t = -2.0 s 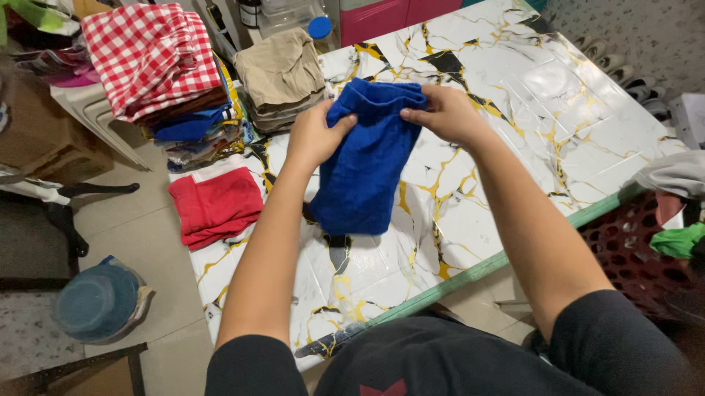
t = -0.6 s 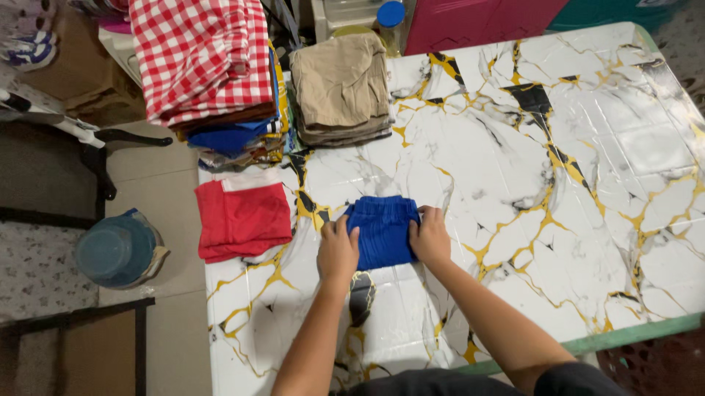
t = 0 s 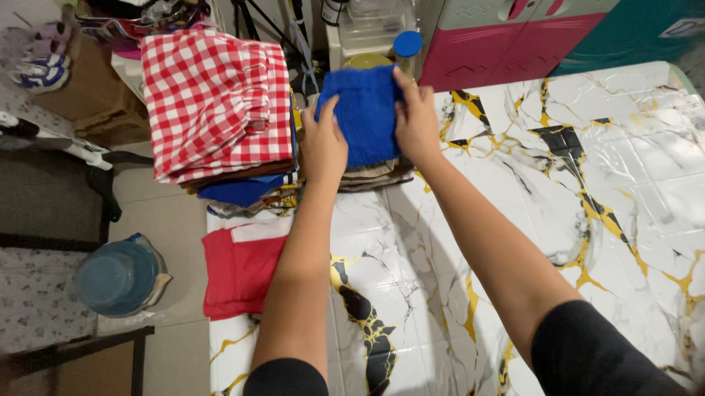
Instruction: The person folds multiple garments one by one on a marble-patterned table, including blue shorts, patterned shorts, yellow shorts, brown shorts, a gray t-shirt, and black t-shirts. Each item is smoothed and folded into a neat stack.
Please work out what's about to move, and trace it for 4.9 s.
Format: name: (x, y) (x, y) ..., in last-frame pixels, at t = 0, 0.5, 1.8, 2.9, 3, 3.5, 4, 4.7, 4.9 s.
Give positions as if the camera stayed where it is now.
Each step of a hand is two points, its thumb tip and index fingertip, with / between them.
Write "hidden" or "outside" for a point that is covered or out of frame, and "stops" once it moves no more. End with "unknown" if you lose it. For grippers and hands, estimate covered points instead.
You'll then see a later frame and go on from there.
navy star-patterned shorts: hidden hidden outside outside outside outside outside (623, 349) (513, 298)
left hand: (335, 123)/(335, 103) (379, 156)/(372, 125) outside outside outside outside outside (557, 314)/(576, 292) (458, 344)/(471, 321)
right hand: (400, 111)/(398, 79) (395, 150)/(408, 113) outside outside outside outside outside (661, 309)/(660, 286) (545, 352)/(531, 315)

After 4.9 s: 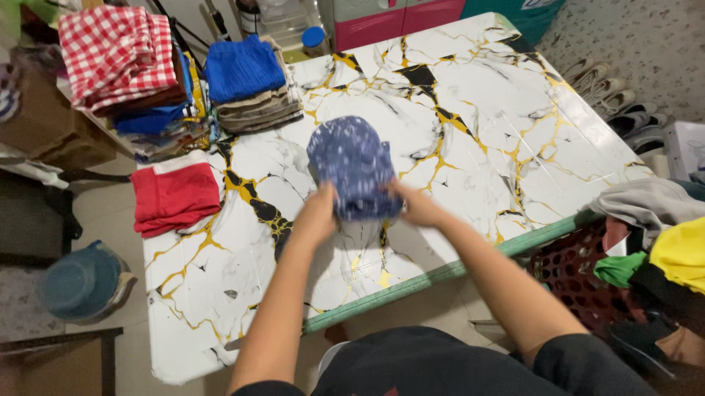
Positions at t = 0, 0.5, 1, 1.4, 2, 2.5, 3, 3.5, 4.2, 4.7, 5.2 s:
navy star-patterned shorts: (354, 167) (356, 222) (356, 226) (278, 207) (171, 184) (169, 171) stops
yellow shorts with black waistband: (681, 255) (681, 255) (681, 255) (681, 255) (681, 255) (681, 255) (681, 255) (681, 255) (575, 228) (585, 251) (562, 209)
left hand: (326, 216)/(332, 196) (339, 230)/(330, 216) (336, 216)/(303, 204) (252, 212)/(232, 196) (143, 194)/(143, 182) (233, 166)/(220, 148) (455, 206)/(459, 185) (604, 282)/(642, 259) (664, 150)/(654, 140) (539, 179)/(525, 182) (593, 180)/(607, 180)
right hand: (400, 216)/(384, 189) (391, 230)/(386, 214) (379, 218)/(392, 213) (301, 195)/(302, 173) (206, 183)/(196, 172) (241, 176)/(241, 165) (476, 210)/(484, 198) (649, 275)/(653, 267) (686, 270)/(696, 251) outside (609, 183)/(683, 140)

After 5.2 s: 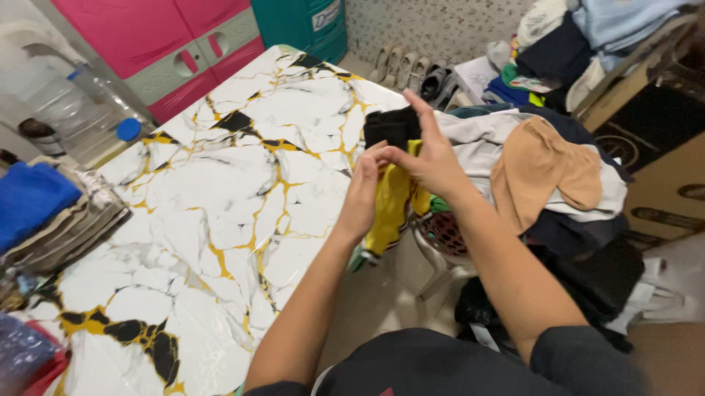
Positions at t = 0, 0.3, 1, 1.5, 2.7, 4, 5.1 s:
yellow shorts with black waistband: (391, 187) (370, 199) (274, 234) (237, 220) (256, 272) (247, 315) (17, 384)
left hand: (370, 163)/(388, 154) (342, 180)/(319, 146) (225, 238)/(208, 207) (175, 180)/(160, 155) (237, 294)/(224, 296) (202, 344)/(175, 343) outside
right hand: (386, 157)/(406, 104) (346, 157)/(340, 112) (265, 182)/(259, 163) (219, 149)/(214, 100) (276, 249)/(283, 234) (246, 305)/(229, 284) outside

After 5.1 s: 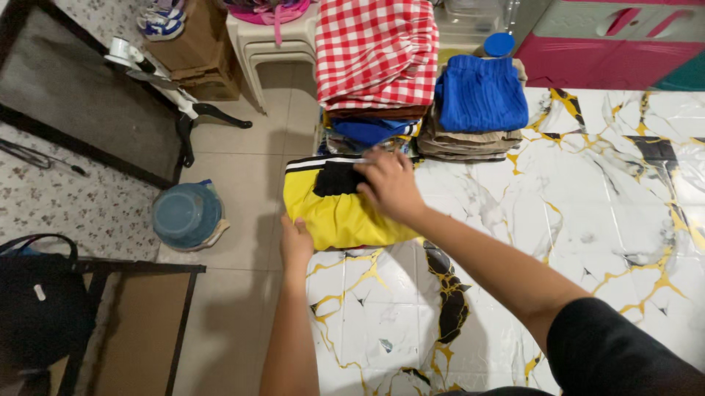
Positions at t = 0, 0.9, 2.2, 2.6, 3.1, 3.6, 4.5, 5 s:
yellow shorts with black waistband: (347, 206) (362, 188) stops
tan brown shorts: outside outside outside outside hidden outside outside (631, 348)
left hand: (301, 217)/(291, 210) outside outside outside outside outside outside (559, 381)/(552, 354)
right hand: (361, 190)/(359, 167) outside outside outside outside outside outside (637, 389)/(626, 380)

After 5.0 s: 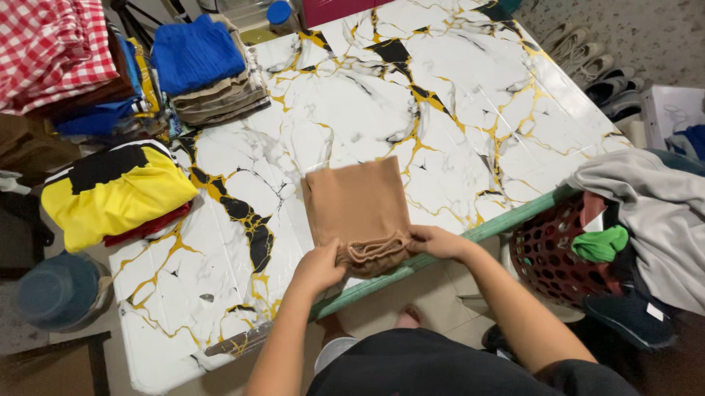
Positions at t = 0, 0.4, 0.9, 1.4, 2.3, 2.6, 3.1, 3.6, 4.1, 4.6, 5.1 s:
tan brown shorts: (359, 215) (356, 213) (281, 199) (78, 189) (140, 200) (138, 199) (123, 191) stops
light gray t-shirt: (650, 215) (650, 215) (650, 215) (650, 215) (650, 215) (650, 215) (650, 215) (650, 215) (650, 215) (650, 215) (631, 241)
left hand: (343, 268)/(337, 250) (334, 210)/(308, 192) (248, 205)/(246, 192) (20, 203)/(23, 183) (101, 204)/(109, 207) (92, 212)/(82, 205) (144, 192)/(123, 174) (139, 176)/(115, 158) (394, 212)/(386, 175) (597, 322)/(608, 297) (629, 250)/(615, 208)
right hand: (408, 245)/(404, 243) (385, 195)/(395, 187) (317, 183)/(305, 170) (117, 157)/(99, 154) (173, 182)/(189, 195) (183, 182)/(196, 189) (138, 200)/(128, 180) (154, 178)/(152, 158) (389, 204)/(393, 175) (683, 282)/outside (644, 257)/(673, 224)

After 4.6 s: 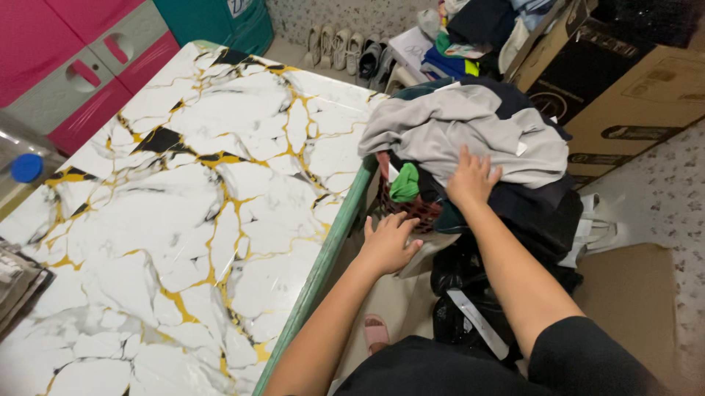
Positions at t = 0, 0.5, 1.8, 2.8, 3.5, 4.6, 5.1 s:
light gray t-shirt: (468, 134) (407, 168) (295, 325) (274, 377) (350, 333) (349, 301) (329, 274)
left hand: (419, 245)/(416, 220) (389, 186)/(362, 162) outside outside outside (321, 307)/(352, 295) (326, 295)/(328, 286)
right hand: (452, 173)/(464, 143) (381, 193)/(382, 157) (275, 298)/(260, 293) outside (280, 312)/(267, 310) (344, 314)/(334, 314) (361, 292)/(361, 260)

